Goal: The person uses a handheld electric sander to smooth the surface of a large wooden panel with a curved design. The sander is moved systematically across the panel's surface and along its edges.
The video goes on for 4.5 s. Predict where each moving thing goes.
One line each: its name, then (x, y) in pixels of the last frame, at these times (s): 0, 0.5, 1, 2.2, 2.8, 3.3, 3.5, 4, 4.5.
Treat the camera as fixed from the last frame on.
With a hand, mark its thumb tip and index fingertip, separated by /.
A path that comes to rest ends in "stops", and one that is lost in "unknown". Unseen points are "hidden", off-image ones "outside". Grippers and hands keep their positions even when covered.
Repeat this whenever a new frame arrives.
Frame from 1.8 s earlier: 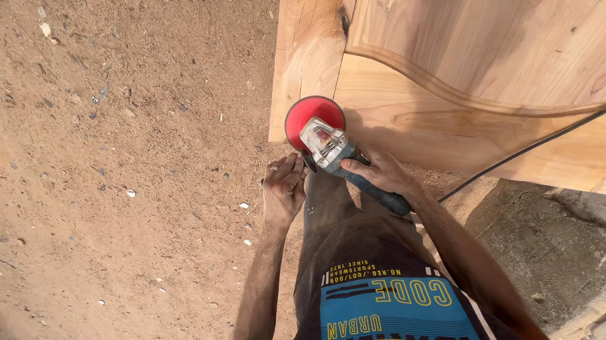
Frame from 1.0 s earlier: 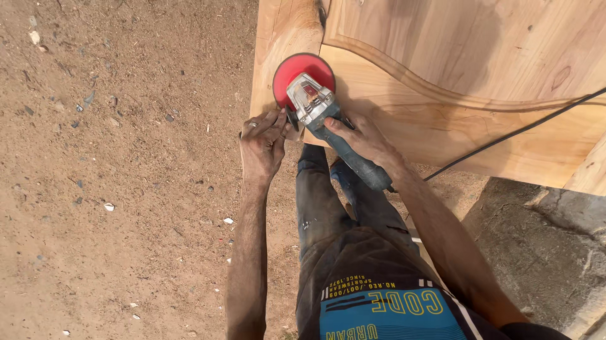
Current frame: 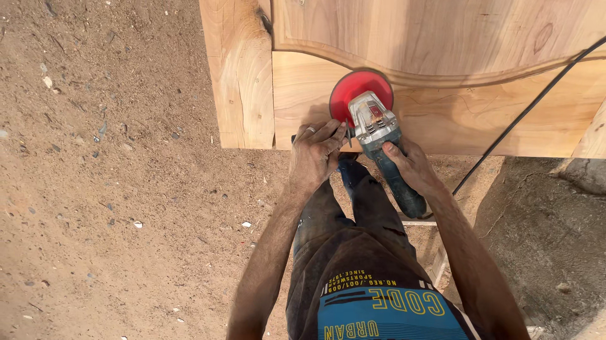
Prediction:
electric sander with red disc: (377, 130) (357, 123) (328, 70) (334, 132) (316, 118) (365, 132) (387, 136) (467, 147) (423, 146)
left hand: (337, 145)/(345, 127) (323, 148)/(325, 126) (296, 98)/(290, 75) (306, 145)/(303, 131) (285, 129)/(283, 106) (332, 142)/(336, 119) (351, 147)/(358, 124) (425, 162)/(441, 135) (396, 159)/(402, 140)
right hand: (384, 142)/(377, 141) (370, 136)/(368, 128) (339, 84)/(340, 87) (342, 147)/(346, 133) (324, 132)/(325, 126) (373, 149)/(364, 151) (395, 153)/(385, 148) (475, 164)/(454, 170) (433, 160)/(430, 155)

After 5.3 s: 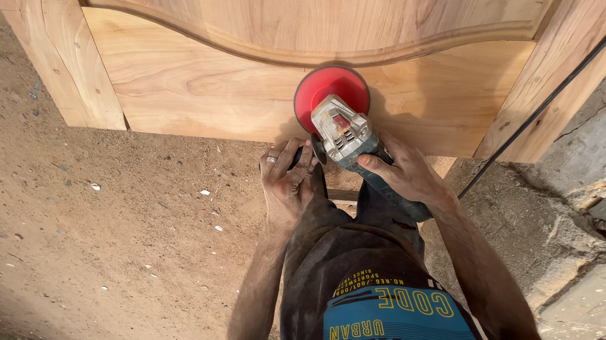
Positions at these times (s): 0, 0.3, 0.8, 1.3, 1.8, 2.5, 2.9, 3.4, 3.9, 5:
electric sander with red disc: (347, 140) (386, 137) (318, 147) (294, 134) (332, 135) (390, 137) (422, 131) (489, 121) (540, 120) (402, 134)
left hand: (310, 163)/(310, 142) (340, 162)/(349, 136) (286, 168)/(281, 151) (261, 154)/(254, 138) (295, 160)/(293, 142) (351, 159)/(352, 137) (376, 154)/(387, 128) (436, 140)/(456, 112) (490, 113)/(528, 88) (365, 157)/(364, 136)
right hand: (360, 160)/(363, 133) (401, 158)/(399, 139) (329, 166)/(342, 147) (305, 153)/(324, 140) (343, 155)/(351, 139) (402, 156)/(401, 137) (437, 153)/(427, 127) (499, 146)/(475, 153) (553, 147)/(493, 143) (415, 155)/(411, 133)

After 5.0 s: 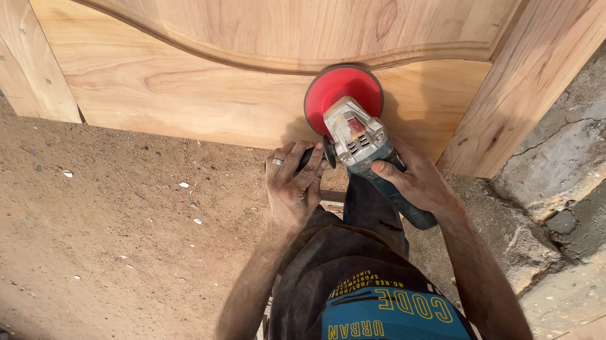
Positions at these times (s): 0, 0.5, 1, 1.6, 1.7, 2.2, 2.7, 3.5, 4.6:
electric sander with red disc: (362, 144) (427, 135) (505, 134) (387, 150) (377, 148) (440, 128) (502, 146) (367, 152) (358, 149)
left hand: (324, 165)/(321, 144) (383, 159)/(387, 134) (440, 154)/(467, 122) (358, 166)/(358, 147) (348, 166)/(347, 145) (400, 150)/(402, 127) (443, 152)/(472, 124) (315, 158)/(336, 132) (308, 166)/(313, 138)
right hand: (373, 165)/(375, 142) (440, 157)/(428, 153) (525, 165)/(479, 159) (406, 175)/(403, 143) (393, 172)/(398, 156) (457, 155)/(438, 151) (520, 177)/(470, 166) (377, 181)/(352, 171) (373, 173)/(360, 173)

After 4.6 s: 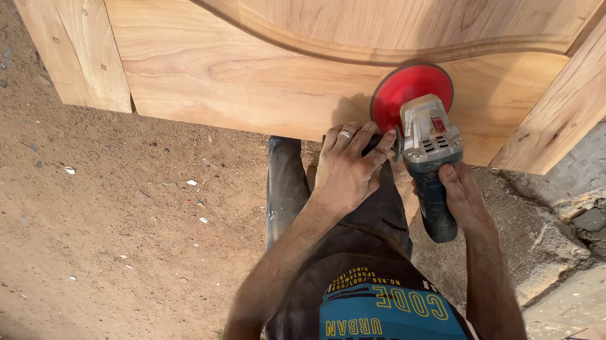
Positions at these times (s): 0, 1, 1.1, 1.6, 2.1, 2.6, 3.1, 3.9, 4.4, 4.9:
electric sander with red disc: (433, 143) (495, 150) (532, 164) (517, 181) (461, 181) (391, 171) (282, 147) (154, 133) (207, 142) (240, 150)
left hand: (382, 160)/(393, 131) (445, 174)/(461, 150) (486, 181)/(501, 156) (480, 176)/(515, 160) (426, 175)/(459, 158) (343, 173)/(380, 150) (229, 158)/(242, 135) (134, 160)/(120, 145) (183, 171)/(173, 153) (207, 178)/(202, 159)
right hand: (448, 167)/(419, 168) (508, 172)/(495, 163) (541, 186)/(513, 182) (523, 212)/(469, 193) (467, 208)/(417, 189) (390, 192)/(367, 194) (287, 170)/(284, 168) (160, 151)/(179, 131) (216, 162)/(230, 135) (254, 169)/(260, 146)

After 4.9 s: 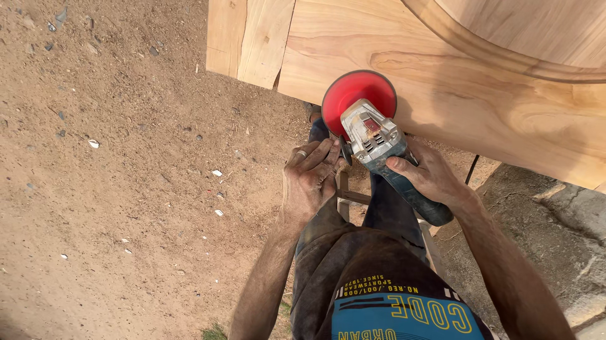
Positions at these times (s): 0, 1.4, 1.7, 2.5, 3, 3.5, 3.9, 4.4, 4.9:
electric sander with red disc: (376, 142) (472, 178) (503, 185) (557, 210) outside outside (563, 188) (600, 203) (573, 192)
left hand: (336, 165)/(341, 145) (435, 192)/(445, 175) (470, 201)/(484, 186) (537, 220)/(556, 203) (582, 241)/outside (578, 193)/outside (564, 175)/(597, 159) (595, 178)/outside (548, 166)/(598, 158)
right hand: (390, 162)/(383, 141) (483, 200)/(470, 169) (509, 206)/(491, 188) (560, 232)/(531, 205) outside/(568, 240) outside/(543, 216) (559, 215)/(518, 188) (596, 231)/(538, 200) (575, 223)/(518, 197)

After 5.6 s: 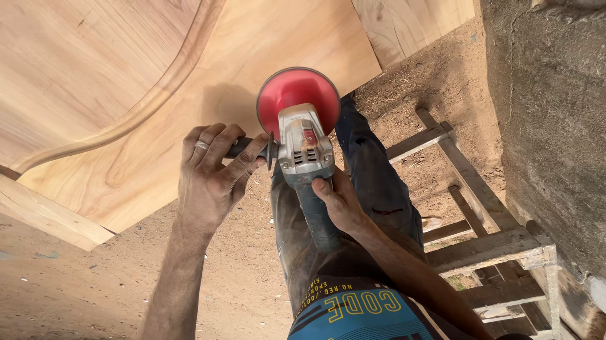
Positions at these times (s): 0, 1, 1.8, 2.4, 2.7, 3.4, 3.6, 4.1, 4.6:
electric sander with red disc: (306, 155) (313, 153) (524, 40) (339, 123) (409, 96) (424, 64) (297, 124) (261, 167) (411, 73)
left hand: (267, 164)/(271, 135) (287, 186)/(267, 171) (449, 119)/(435, 75) (323, 170)/(296, 163) (379, 152)/(346, 141) (373, 150)/(349, 124) (287, 183)/(259, 172) (260, 202)/(240, 195) (377, 128)/(364, 113)
right hand: (321, 181)/(304, 167) (331, 174)/(337, 146) (576, 56)/(558, 51) (377, 137)/(393, 107) (461, 107)/(456, 71) (480, 61)/(479, 41) (329, 127)/(333, 104) (270, 185)/(276, 147) (453, 79)/(441, 62)

